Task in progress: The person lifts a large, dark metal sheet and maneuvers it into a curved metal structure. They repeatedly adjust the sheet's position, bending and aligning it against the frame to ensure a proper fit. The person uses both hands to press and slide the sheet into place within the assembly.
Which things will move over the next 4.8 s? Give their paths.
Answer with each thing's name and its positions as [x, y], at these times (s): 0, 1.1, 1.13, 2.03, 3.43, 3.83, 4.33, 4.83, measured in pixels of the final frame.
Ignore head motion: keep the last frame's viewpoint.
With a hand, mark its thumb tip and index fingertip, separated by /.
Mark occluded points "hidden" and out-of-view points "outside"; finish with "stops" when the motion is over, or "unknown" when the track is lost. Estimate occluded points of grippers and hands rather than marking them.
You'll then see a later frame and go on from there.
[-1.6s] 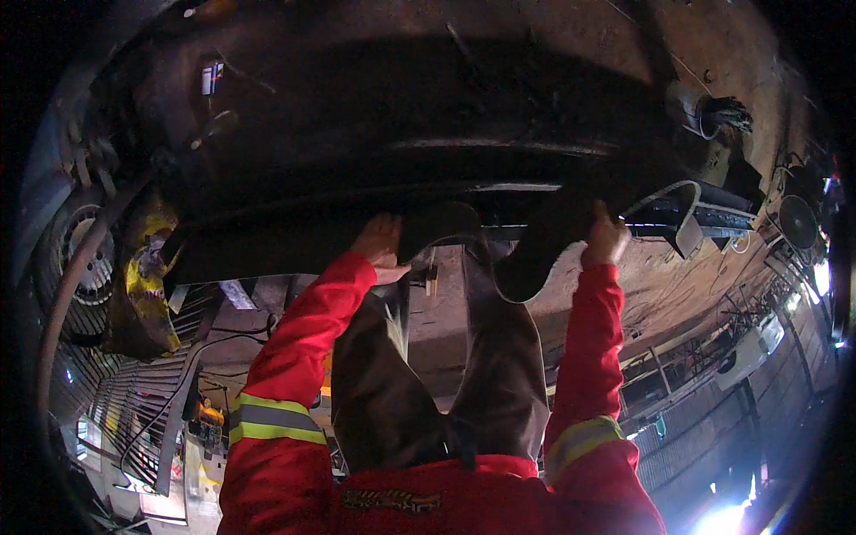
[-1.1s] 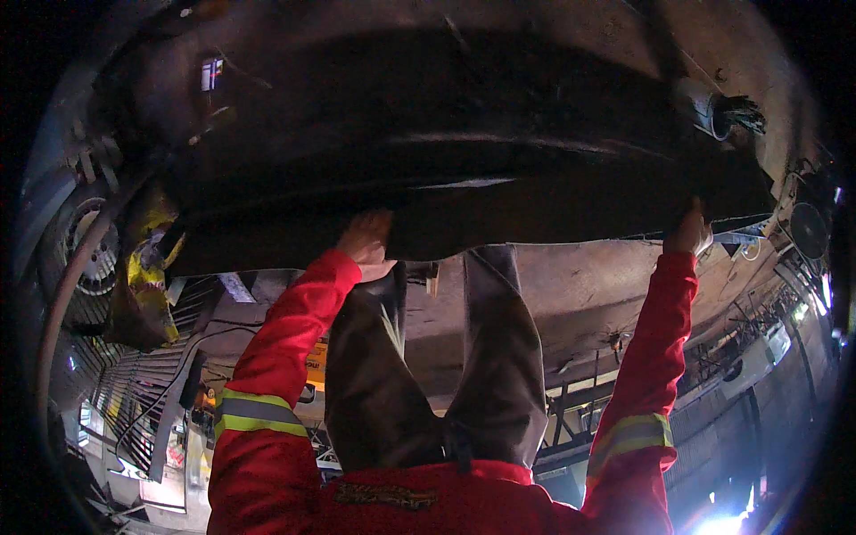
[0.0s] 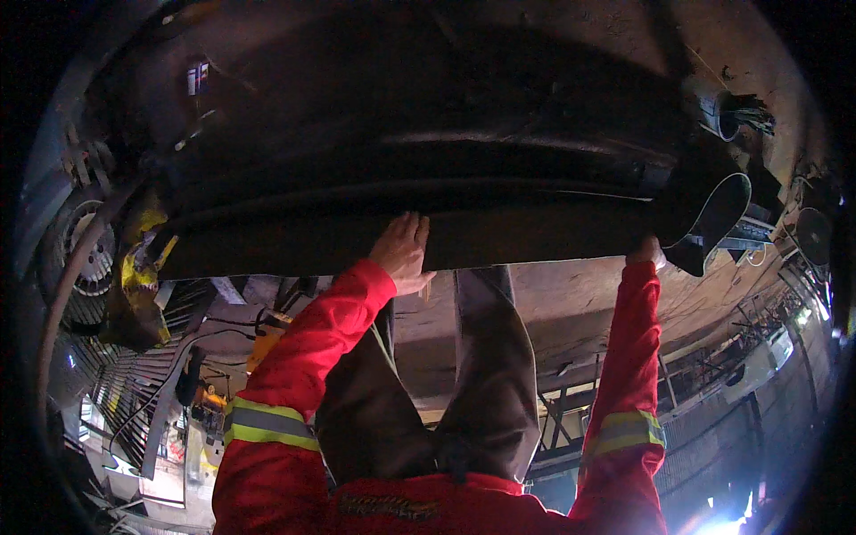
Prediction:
long dark flexible sheet strip: [468, 238] [453, 253] [454, 251] [443, 227] [403, 165] [399, 170] [390, 212] [349, 200]
left hand: [425, 269]/[419, 217] [432, 286]/[428, 221] [432, 286]/[428, 221] [381, 264]/[385, 220] [359, 202]/[343, 203] [350, 194]/[339, 195] [374, 239]/[372, 226] [338, 254]/[336, 230]
right hand: [629, 247]/[640, 231] [618, 258]/[601, 241] [606, 258]/[588, 242] [517, 206]/[522, 198] [376, 206]/[375, 205] [374, 200]/[368, 194] [404, 193]/[389, 193] [354, 205]/[358, 189]

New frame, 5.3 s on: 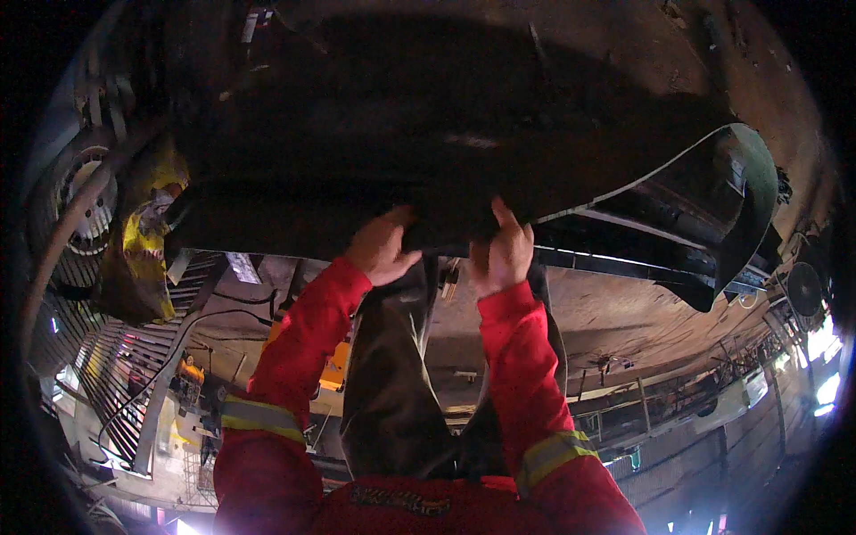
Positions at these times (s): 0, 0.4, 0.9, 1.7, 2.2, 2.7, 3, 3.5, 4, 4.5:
long dark flexible sheet strip: [457, 214] [487, 239] [499, 241] [504, 219] [505, 240] [495, 241] [482, 240] [501, 247] [529, 247] [546, 236]
left hand: [416, 248]/[415, 211] [430, 277]/[449, 223] [428, 271]/[443, 222] [435, 256]/[444, 204] [441, 272]/[454, 216] [443, 277]/[445, 215] [423, 276]/[407, 210] [469, 286]/[459, 223] [510, 278]/[503, 227] [528, 278]/[530, 235]
right hand: [495, 205]/[499, 187] [540, 247]/[544, 238] [555, 242]/[569, 232] [562, 205]/[573, 192] [558, 250]/[567, 241] [551, 249]/[556, 240] [553, 247]/[559, 241] [552, 254]/[559, 248] [565, 245]/[570, 250] [569, 241]/[570, 251]

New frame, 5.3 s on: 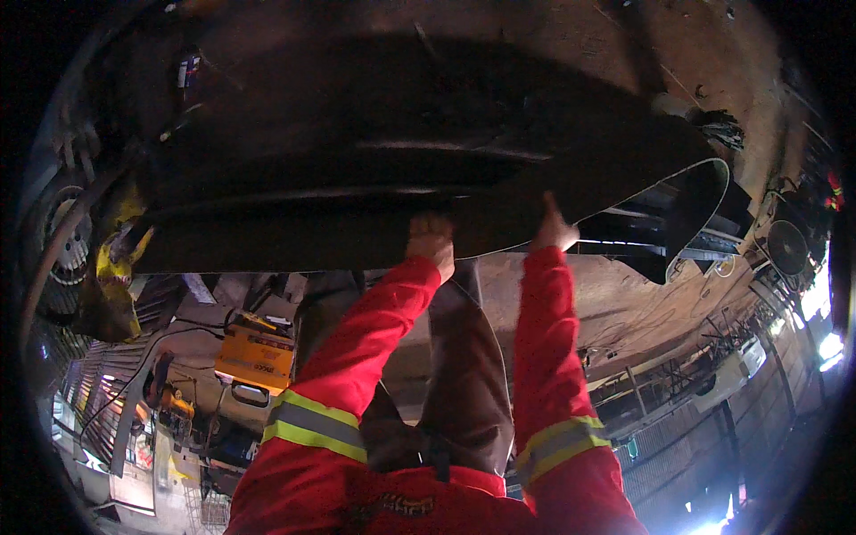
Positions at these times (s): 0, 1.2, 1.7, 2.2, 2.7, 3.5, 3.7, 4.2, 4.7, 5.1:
long dark flexible sheet strip: [468, 225] [499, 230] [507, 229] [522, 230] [521, 226] [508, 214] [509, 217] [508, 214] [517, 225] [525, 232]
left hand: [442, 255]/[440, 223] [481, 257]/[471, 222] [495, 254]/[486, 215] [483, 255]/[484, 217] [489, 251]/[492, 213] [496, 235]/[502, 219] [495, 233]/[498, 225] [493, 230]/[489, 225] [499, 241]/[495, 208] [505, 261]/[512, 213]
right hand: [547, 196]/[555, 199] [616, 216]/[618, 215] [628, 232]/[633, 228] [598, 232]/[608, 224] [575, 231]/[581, 221] [529, 222]/[529, 225] [526, 216]/[525, 220] [530, 203]/[531, 207] [563, 219]/[560, 215] [563, 231]/[562, 227]

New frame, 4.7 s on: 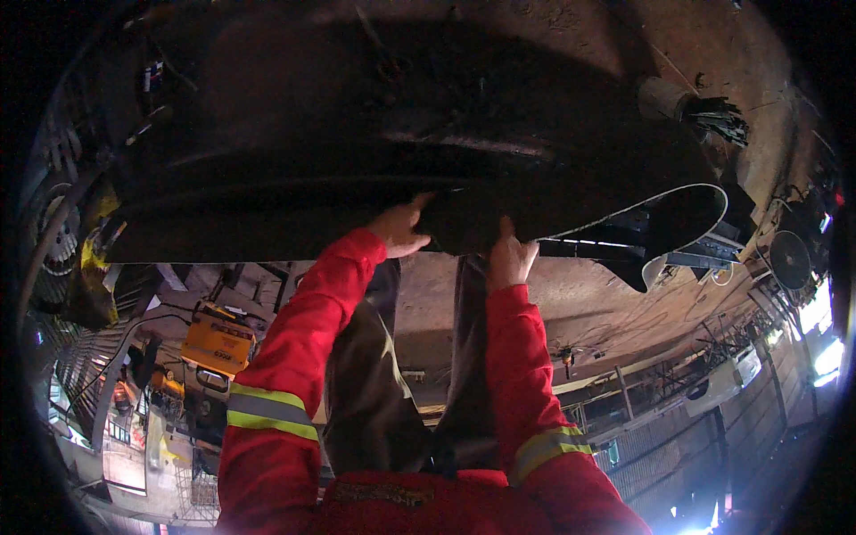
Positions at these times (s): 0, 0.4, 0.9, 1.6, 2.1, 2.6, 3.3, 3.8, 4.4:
long dark flexible sheet strip: [449, 221] [462, 228] [469, 232] [466, 233] [483, 234] [491, 232] [548, 233] [571, 240] [564, 240]
left hand: [428, 238]/[429, 201] [439, 260]/[449, 206] [457, 266]/[453, 213] [445, 272]/[433, 215] [475, 260]/[461, 210] [477, 262]/[469, 219] [496, 256]/[493, 235] [499, 260]/[498, 221] [513, 258]/[513, 223]
right hand: [504, 214]/[504, 209] [508, 227]/[511, 222] [507, 236]/[509, 231] [514, 235]/[522, 232] [513, 233]/[517, 233] [527, 232]/[527, 239] [690, 198]/[685, 191] [710, 241]/[709, 234] [704, 239]/[702, 226]

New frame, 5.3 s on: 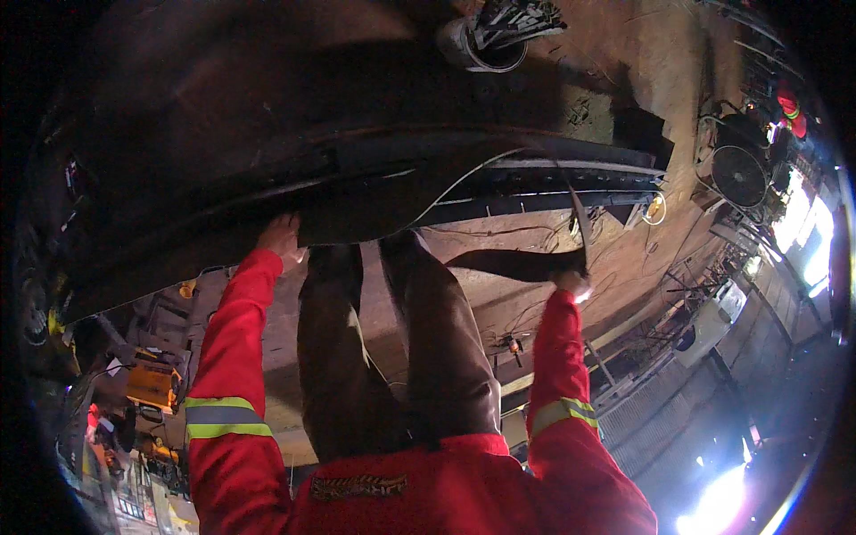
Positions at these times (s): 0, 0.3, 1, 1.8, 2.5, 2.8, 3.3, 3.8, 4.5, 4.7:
long dark flexible sheet strip: [348, 214] [342, 220] [350, 219] [389, 214] [417, 207] [424, 209] [423, 206] [418, 227] [407, 224] [396, 220]
left hand: [302, 245]/[296, 214] [313, 250]/[303, 213] [329, 247]/[311, 211] [373, 246]/[357, 211] [414, 246]/[397, 202] [411, 241]/[398, 202] [406, 234]/[398, 207] [408, 248]/[403, 204] [391, 267]/[387, 228] [385, 257]/[376, 219]
right hand: [566, 260]/[572, 262] [665, 224]/[666, 223] [669, 151]/[665, 132] [660, 122]/[656, 101] [684, 112]/[689, 100] [677, 118]/[687, 110] [677, 174]/[677, 160] [633, 246]/[637, 237] [631, 201]/[632, 196] [564, 225]/[556, 217]

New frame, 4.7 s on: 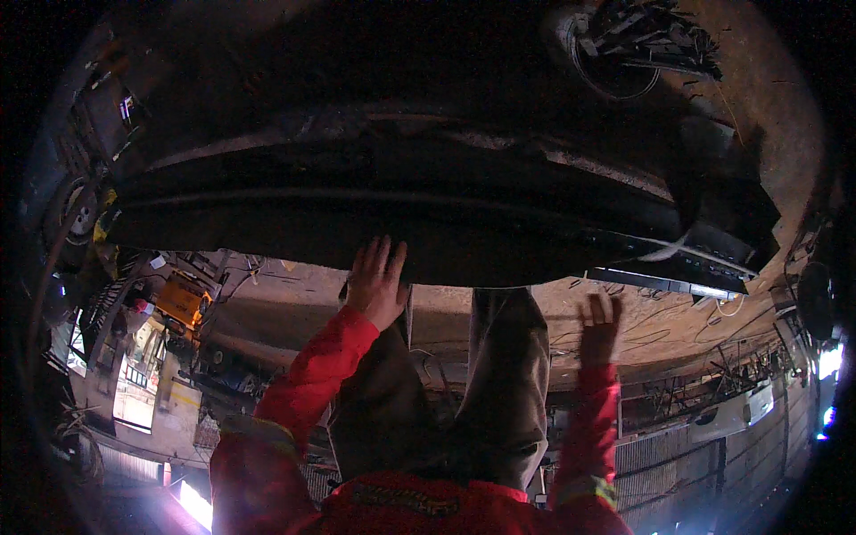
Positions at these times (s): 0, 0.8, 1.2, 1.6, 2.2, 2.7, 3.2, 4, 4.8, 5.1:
long dark flexible sheet strip: [428, 251] [434, 237] [419, 237] [425, 240] [427, 244] [445, 248] [462, 252] [469, 248] [466, 245] [482, 245]
left hand: [404, 287]/[404, 246] [488, 276]/[490, 236] [483, 262]/[473, 224] [497, 266]/[482, 231] [494, 274]/[488, 233] [500, 275]/[502, 236] [524, 270]/[525, 236] [525, 281]/[532, 238] [559, 288]/[568, 242] [568, 289]/[578, 241]
right hand: [619, 313]/[617, 295] [551, 248]/[559, 231] [535, 221]/[544, 210] [542, 239]/[552, 233] [544, 244]/[555, 247] [547, 251]/[552, 270] [561, 250]/[560, 262] [638, 241]/[650, 233] [634, 267]/[644, 268] [629, 268]/[636, 270]

